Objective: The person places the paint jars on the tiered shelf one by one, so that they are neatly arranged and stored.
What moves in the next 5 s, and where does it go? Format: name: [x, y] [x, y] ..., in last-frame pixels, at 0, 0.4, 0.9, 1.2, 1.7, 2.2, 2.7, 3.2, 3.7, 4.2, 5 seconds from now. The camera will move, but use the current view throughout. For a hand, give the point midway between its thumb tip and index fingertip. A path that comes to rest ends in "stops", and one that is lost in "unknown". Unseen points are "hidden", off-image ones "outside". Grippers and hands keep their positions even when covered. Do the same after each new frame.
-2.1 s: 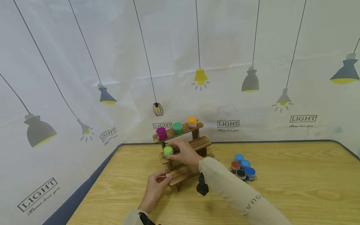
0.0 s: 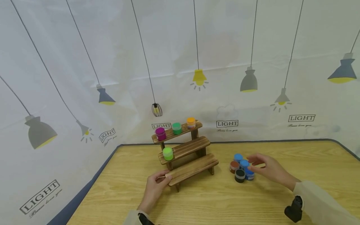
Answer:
dark blue paint jar: [250, 174] [249, 173] [250, 174] [251, 174] [254, 174] [256, 170] [256, 170] [249, 165] [224, 157] [198, 152] [185, 145]
right hand: [244, 160] [246, 166] [246, 168] [246, 169] [249, 168] [251, 166] [250, 166] [244, 160] [220, 154] [195, 148] [184, 142]

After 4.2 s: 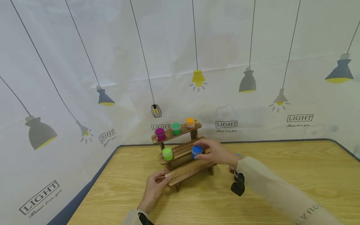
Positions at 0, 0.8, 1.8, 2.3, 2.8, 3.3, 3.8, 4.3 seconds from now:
dark blue paint jar: [197, 152] [184, 146] stops
right hand: [194, 149] [183, 143] [183, 144] [184, 144] [194, 144] [219, 150] [239, 155] [240, 160]

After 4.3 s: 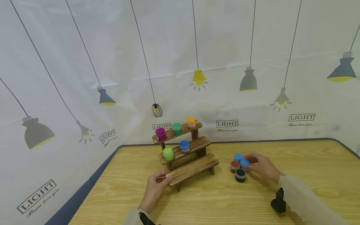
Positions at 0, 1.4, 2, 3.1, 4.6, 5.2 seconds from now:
light blue paint jar: [245, 165] [250, 166] [251, 166] [237, 158] [201, 140] [199, 140]
right hand: [241, 160] [246, 162] [245, 163] [232, 154] [199, 138] [197, 138]

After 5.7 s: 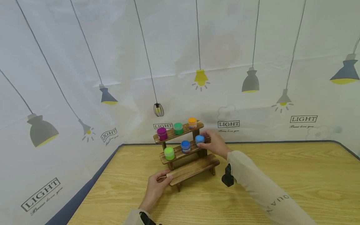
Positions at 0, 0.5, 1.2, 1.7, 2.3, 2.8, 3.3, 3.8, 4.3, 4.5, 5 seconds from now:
light blue paint jar: [239, 160] [239, 160] [239, 160] [239, 160] [240, 159] [240, 159] [244, 161] [249, 165] [250, 166] [250, 166] [253, 162]
right hand: [198, 139] [203, 134] [228, 145] [235, 149] [236, 154] [235, 155] [239, 157] [244, 160] [244, 162] [244, 162] [247, 158]

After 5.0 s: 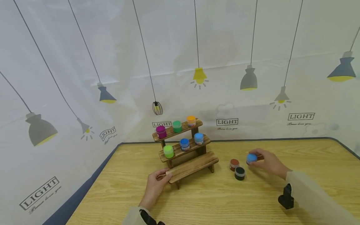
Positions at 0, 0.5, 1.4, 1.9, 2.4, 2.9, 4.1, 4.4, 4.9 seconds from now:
light blue paint jar: [251, 159] [239, 158] [196, 165] [181, 170] [178, 170] stops
right hand: [246, 156] [234, 155] [193, 162] [179, 166] [176, 167] [176, 167] [224, 157] [233, 160] [235, 168]

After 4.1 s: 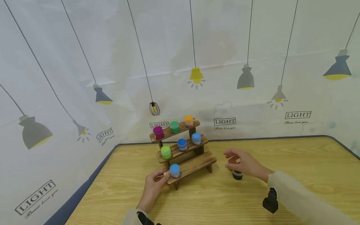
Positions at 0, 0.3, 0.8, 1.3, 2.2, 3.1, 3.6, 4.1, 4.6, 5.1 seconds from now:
black paint jar: [237, 174] [237, 174] [238, 172] [238, 173] [247, 165] [249, 163] [244, 159] [222, 164] [199, 165] [191, 163]
right hand: [222, 157] [231, 159] [233, 167] [233, 168] [242, 161] [243, 160] [240, 155] [219, 160] [198, 162] [191, 160]

